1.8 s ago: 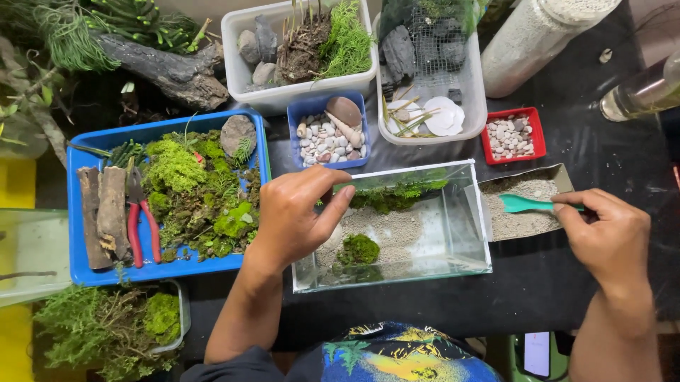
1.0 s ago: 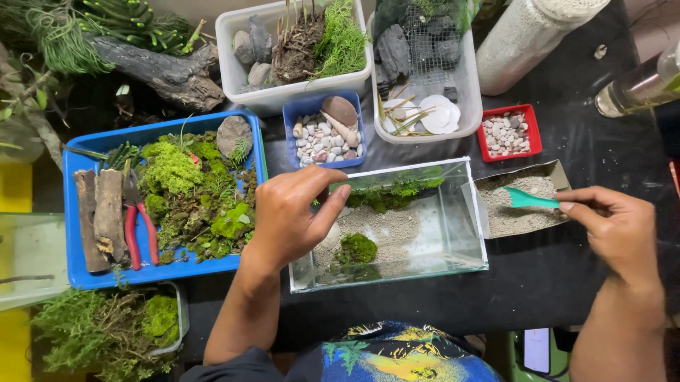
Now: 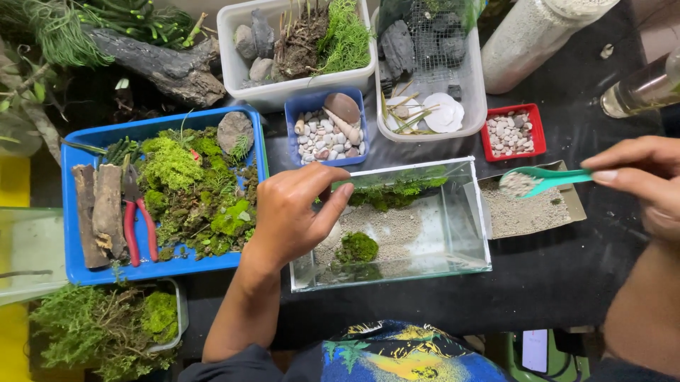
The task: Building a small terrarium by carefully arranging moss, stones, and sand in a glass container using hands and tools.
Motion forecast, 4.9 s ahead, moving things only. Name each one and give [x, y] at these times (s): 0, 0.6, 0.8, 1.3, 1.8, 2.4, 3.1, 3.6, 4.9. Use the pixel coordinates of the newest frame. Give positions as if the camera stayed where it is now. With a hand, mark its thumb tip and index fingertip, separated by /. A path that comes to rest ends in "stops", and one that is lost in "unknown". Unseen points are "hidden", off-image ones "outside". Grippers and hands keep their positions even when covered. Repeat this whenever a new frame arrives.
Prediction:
green plastic spoon: [552, 178] [456, 190] [453, 192] [454, 198] [449, 203] [444, 210] [443, 210] [561, 174] [520, 203]
right hand: [596, 174]/[591, 158] [489, 175]/[480, 172] [482, 176]/[472, 174] [478, 188]/[470, 184] [475, 198]/[464, 195] [468, 205]/[460, 202] [469, 206]/[462, 203] [616, 179]/[613, 171] [547, 202]/[545, 194]

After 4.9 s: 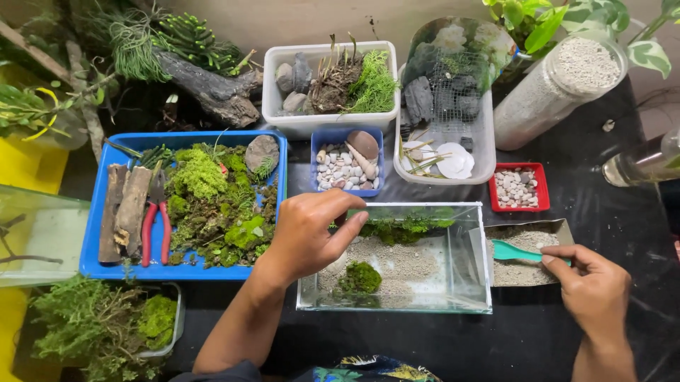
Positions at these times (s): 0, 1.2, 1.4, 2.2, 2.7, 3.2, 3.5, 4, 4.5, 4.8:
green plastic spoon: [523, 254] [525, 248] [532, 248] [562, 252] [548, 243] [466, 244] [461, 246] [460, 247] stops
left hand: [365, 213]/[363, 213] [364, 212]/[362, 210] [364, 212]/[362, 210] [365, 212]/[363, 209] [365, 211]/[363, 209] [365, 211]/[364, 208] [372, 223]/[368, 212] [377, 235]/[374, 216] stops
right hand: [549, 256]/[546, 248] [549, 251]/[547, 242] [557, 250]/[557, 241] [591, 254]/[591, 244] [582, 239]/[581, 230] [492, 237]/[483, 232] [488, 238]/[479, 235] [485, 241]/[478, 241] [483, 246]/[476, 242] [482, 251]/[474, 245]

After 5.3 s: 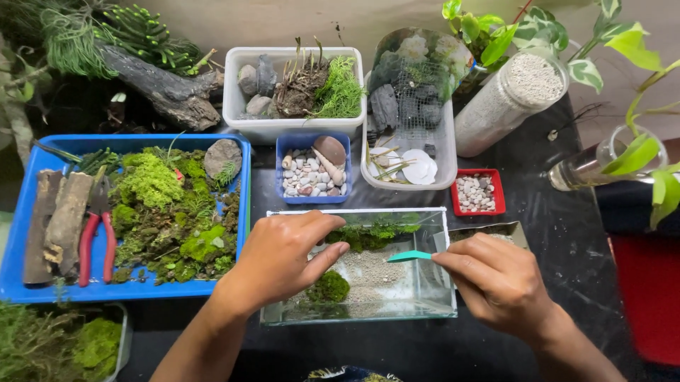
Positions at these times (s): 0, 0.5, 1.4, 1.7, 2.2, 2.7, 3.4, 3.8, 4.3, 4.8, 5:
green plastic spoon: [418, 256] [417, 258] [434, 254] [493, 247] [516, 252] [506, 258] [483, 261] [495, 260] [518, 251] [479, 243] [430, 250]
right hand: [445, 264]/[437, 256] [444, 265]/[436, 258] [467, 257]/[467, 253] [529, 256]/[535, 246] [549, 260]/[543, 253] [535, 263]/[522, 256] [503, 263]/[500, 256] [516, 262]/[514, 253] [544, 255]/[545, 245] [511, 235]/[511, 228] [459, 240]/[452, 233]

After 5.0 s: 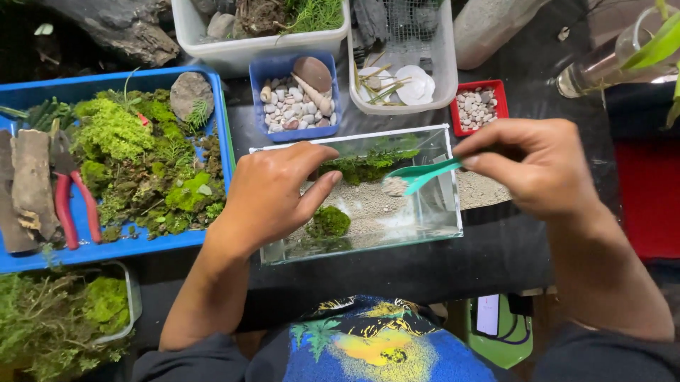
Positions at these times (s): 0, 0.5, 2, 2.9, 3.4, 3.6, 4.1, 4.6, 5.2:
green plastic spoon: [432, 171] [375, 184] [382, 189] [394, 196] [507, 172] [502, 171] [482, 170] [479, 167] [479, 165]
left hand: [336, 175]/[334, 158] [338, 176]/[334, 158] [338, 178]/[332, 160] [336, 176]/[332, 160] [319, 168]/[325, 167] [296, 148]/[299, 149] [299, 75]/[313, 73] [297, 80]/[307, 72] [300, 65]/[302, 69]
right hand: [464, 156]/[456, 150] [395, 176]/[388, 179] [413, 185]/[412, 193] [418, 188]/[412, 194] [540, 181]/[546, 171] [528, 177]/[533, 168] [502, 173]/[504, 170] stops

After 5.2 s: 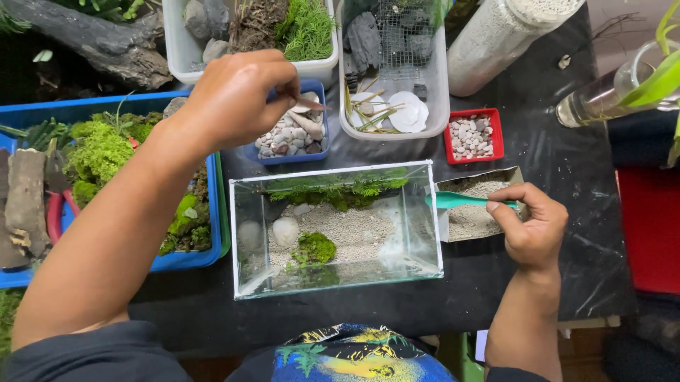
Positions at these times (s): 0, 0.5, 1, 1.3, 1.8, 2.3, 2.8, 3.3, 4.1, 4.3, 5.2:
green plastic spoon: [465, 201] [464, 200] [465, 201] [468, 202] [494, 201] [476, 205] [456, 211] stops
white ribbed seashell: hidden hidden [310, 102] [309, 100] [307, 96] [339, 150] [369, 180] [384, 195] [413, 199] hidden hidden
flat pinkish-brown shell: [305, 103] [293, 118] [287, 121] [284, 123] [280, 126] stops
left hand: [288, 94]/[290, 98] [278, 110]/[282, 112] [307, 109]/[288, 116] [291, 110]/[292, 113] [296, 88]/[293, 98] [327, 141]/[322, 155] [354, 175]/[352, 189] [371, 193]/[364, 204] [403, 198]/[406, 176] [417, 195]/[416, 180] [391, 213]/[383, 223]
right hand: [493, 201]/[493, 200] [493, 200]/[492, 198] [494, 200]/[494, 198] [496, 202]/[496, 200] [524, 203]/[520, 198] [494, 204]/[489, 198] [451, 210]/[458, 196] [395, 212]/[399, 186] [416, 206]/[440, 196] [427, 205]/[449, 195] [455, 205]/[467, 204]

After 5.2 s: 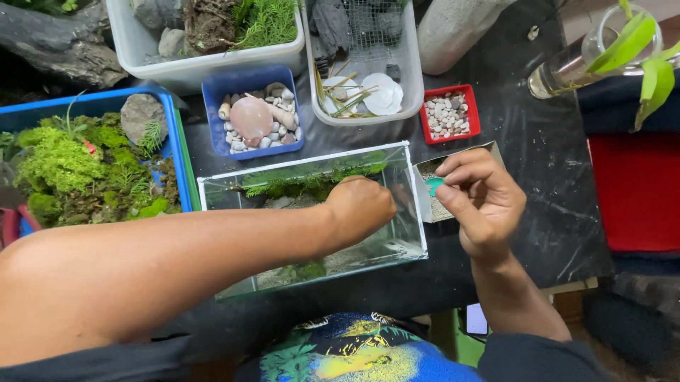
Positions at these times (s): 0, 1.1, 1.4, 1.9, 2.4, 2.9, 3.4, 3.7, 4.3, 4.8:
green plastic spoon: [435, 187] [435, 187] [435, 187] [435, 187] [435, 187] [443, 192] [443, 192] [443, 187] [466, 191] [473, 181]
left hand: [374, 199]/[367, 210] [340, 222]/[345, 219] [313, 202]/[324, 209] [248, 222]/[262, 227] [269, 225]/[260, 245] [274, 231]/[280, 235] [283, 209]/[295, 197] [286, 204]/[296, 197] [287, 195]/[296, 184] [295, 195]/[298, 186]
right hand: [436, 186]/[448, 184] [433, 177]/[444, 175] [465, 165]/[471, 160] [467, 177]/[468, 172] [462, 174]/[460, 169] [464, 189]/[463, 185] [464, 191]/[468, 183] [468, 181]/[467, 181] [493, 182]/[488, 176] [506, 176]/[493, 170]

